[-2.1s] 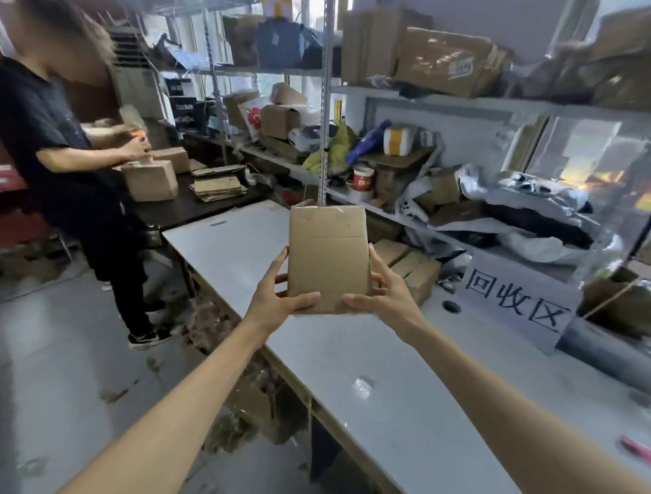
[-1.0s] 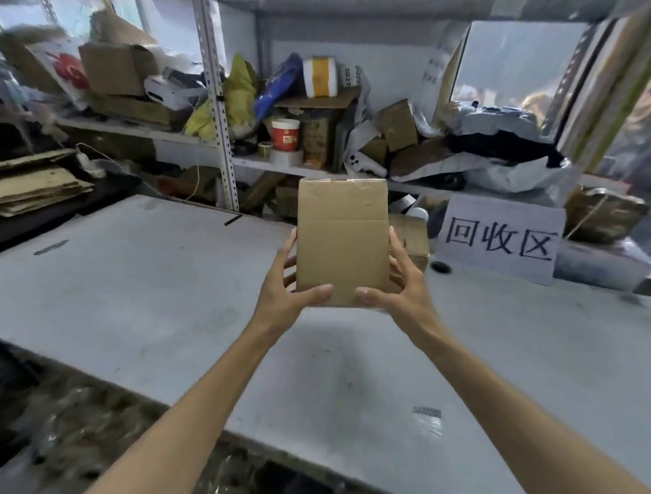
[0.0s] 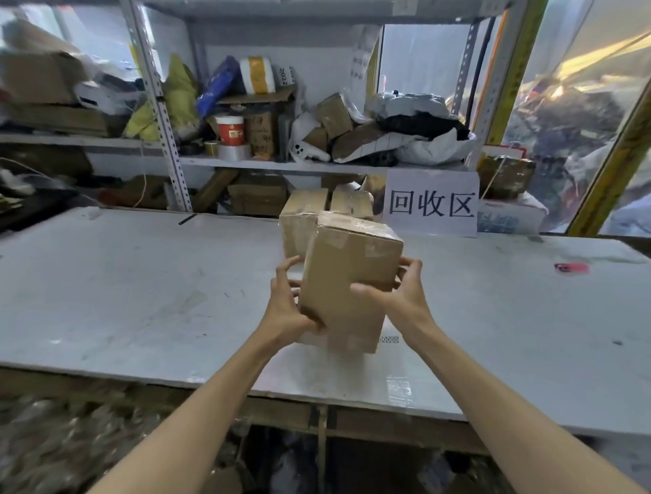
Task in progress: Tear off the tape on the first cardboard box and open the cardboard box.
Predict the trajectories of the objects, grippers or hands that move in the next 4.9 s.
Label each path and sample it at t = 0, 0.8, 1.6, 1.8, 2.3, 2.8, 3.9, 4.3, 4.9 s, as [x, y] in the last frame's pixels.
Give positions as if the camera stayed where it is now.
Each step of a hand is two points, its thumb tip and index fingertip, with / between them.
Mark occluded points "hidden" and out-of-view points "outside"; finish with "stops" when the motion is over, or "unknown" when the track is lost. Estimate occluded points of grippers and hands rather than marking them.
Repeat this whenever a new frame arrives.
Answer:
small brown cardboard box: [348, 283] [299, 269] [275, 258] [275, 263] [272, 263] [275, 262] [265, 284] [271, 278] [246, 262]
clear packing tape strip: [361, 232] [308, 227] [291, 238] [292, 241] [279, 241] [278, 249] [270, 233] [281, 239] [299, 249]
left hand: [330, 325]/[304, 263] [317, 276]/[281, 211] [316, 286]/[264, 219] [310, 291]/[263, 222] [301, 289]/[251, 228] [305, 295]/[254, 241] [299, 282]/[280, 223] [305, 277]/[281, 221] [298, 270]/[245, 189]
right hand: [350, 292]/[388, 255] [315, 259]/[315, 241] [290, 256]/[300, 256] [291, 264]/[309, 254] [282, 260]/[295, 248] [281, 268]/[290, 258] [268, 242]/[278, 239] [279, 245]/[281, 241] [284, 234]/[288, 225]

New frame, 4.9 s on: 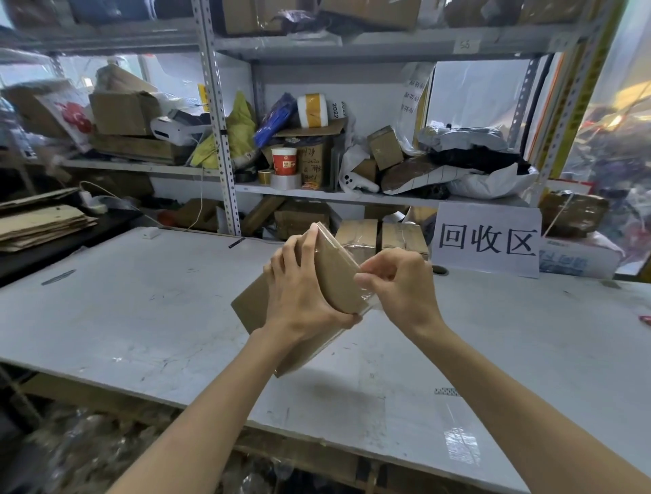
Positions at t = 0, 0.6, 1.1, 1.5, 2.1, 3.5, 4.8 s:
small brown cardboard box: [310, 300] [320, 310] [326, 318] [325, 311] [324, 308] [320, 305] [305, 305]
clear packing tape strip: [367, 291] [380, 276] [377, 287] [362, 294] [355, 304] [343, 315] [344, 336]
left hand: [364, 313]/[312, 226] [344, 293]/[295, 236] [343, 308]/[298, 248] [326, 279]/[265, 252] [334, 290]/[277, 262] [329, 309]/[283, 274] [318, 319]/[271, 290]
right hand: [351, 275]/[357, 265] [401, 282]/[395, 280] [387, 285]/[383, 280] [375, 294]/[379, 270] [355, 296]/[367, 286] [342, 309]/[339, 306] [344, 330]/[342, 316]

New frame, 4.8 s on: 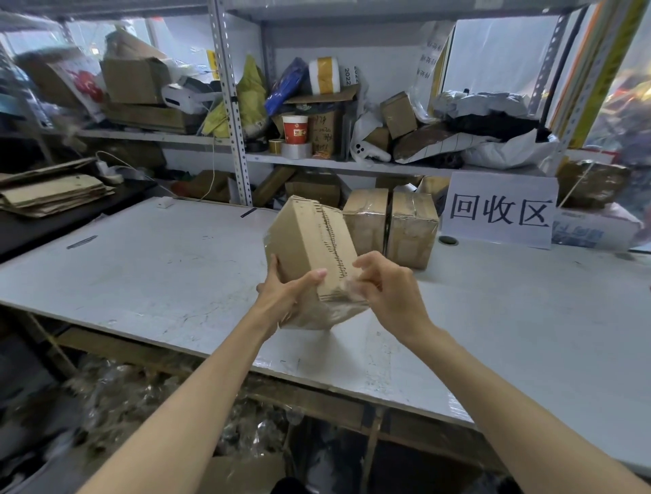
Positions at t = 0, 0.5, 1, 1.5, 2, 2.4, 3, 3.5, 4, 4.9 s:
small brown cardboard box: [315, 263] [333, 261] [331, 259] [332, 259] [324, 259] [339, 274] [338, 281] [343, 280] [347, 284] [350, 288]
clear packing tape strip: [353, 290] [348, 289] [361, 293] [357, 294] [357, 294] [360, 300] [372, 294] [378, 294] [378, 295] [396, 314]
left hand: [328, 274]/[283, 250] [343, 275]/[301, 251] [356, 273]/[297, 249] [358, 267]/[303, 266] [339, 258]/[307, 248] [344, 272]/[325, 268] [354, 272]/[322, 278] [362, 272]/[322, 242] [368, 278]/[323, 245] [367, 278]/[327, 250]
right hand: [353, 285]/[351, 272] [352, 298]/[362, 280] [352, 298]/[356, 269] [352, 300]/[362, 298] [351, 281]/[360, 266] [362, 307]/[357, 306] [374, 295]/[374, 286] [358, 299]/[379, 285] [382, 296]/[377, 289] [404, 310]/[397, 309]

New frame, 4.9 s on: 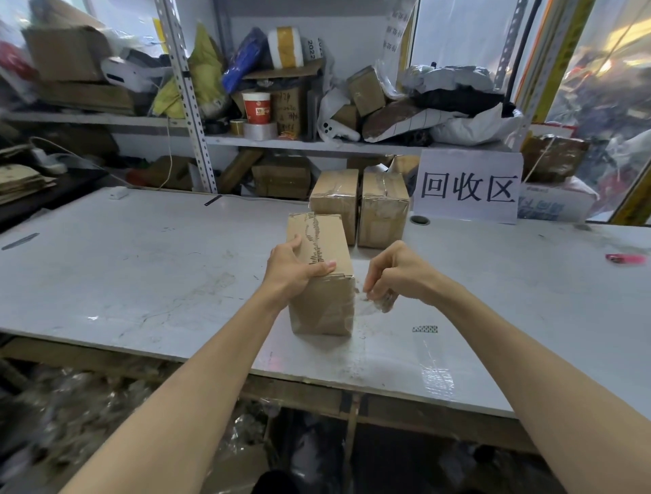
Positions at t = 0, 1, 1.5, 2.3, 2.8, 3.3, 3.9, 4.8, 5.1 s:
small brown cardboard box: [320, 275] [318, 255] [296, 277] [300, 277] [314, 267] [307, 251] [322, 260] [316, 262] [319, 268]
clear packing tape strip: [368, 299] [347, 224] [336, 257] [338, 274] [344, 257] [324, 259] [337, 217] [334, 240] [337, 250]
left hand: [337, 264]/[294, 237] [317, 224]/[290, 207] [330, 229]/[272, 225] [320, 240]/[287, 225] [320, 238]/[286, 210] [307, 211]/[278, 203] [310, 205]/[296, 200] [325, 292]/[296, 194] [322, 286]/[296, 197]
right hand: [376, 294]/[369, 294] [327, 228]/[366, 225] [331, 253]/[324, 247] [333, 255]/[333, 264] [348, 240]/[356, 231] [328, 246]/[338, 239] [350, 214]/[346, 198] [337, 228]/[332, 208] [335, 238]/[339, 227]

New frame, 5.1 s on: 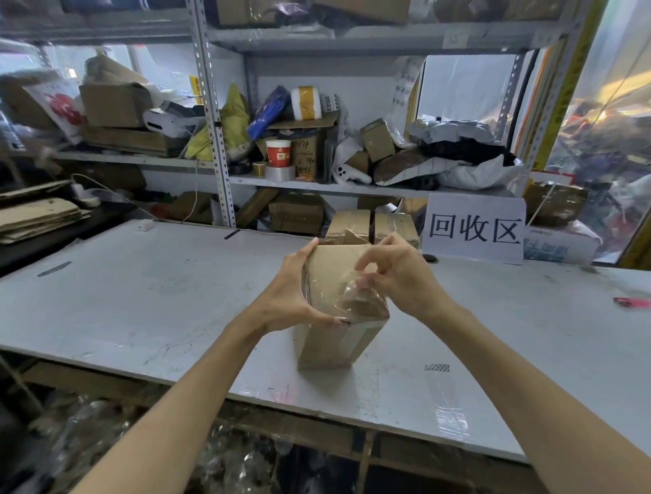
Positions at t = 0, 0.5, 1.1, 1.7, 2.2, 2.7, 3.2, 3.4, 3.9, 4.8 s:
small brown cardboard box: [339, 305] [334, 305] [311, 300] [304, 309] [293, 302] [293, 301] [297, 305] [289, 302] [302, 297] [300, 286]
clear packing tape strip: [356, 289] [355, 287] [354, 288] [344, 295] [332, 307] [340, 305] [337, 287] [330, 285] [350, 265] [356, 314]
left hand: [342, 322]/[318, 240] [338, 324]/[305, 241] [337, 318]/[295, 229] [325, 322]/[277, 238] [337, 324]/[289, 237] [345, 316]/[286, 239] [338, 327]/[297, 240] [323, 315]/[278, 234] [327, 314]/[291, 250] [325, 325]/[297, 257]
right hand: [355, 278]/[358, 268] [356, 279]/[354, 277] [351, 272]/[351, 274] [340, 301]/[334, 284] [324, 301]/[330, 298] [317, 282]/[349, 242] [334, 278]/[331, 280] [340, 282]/[337, 283] [351, 271]/[362, 267] [341, 272]/[355, 271]

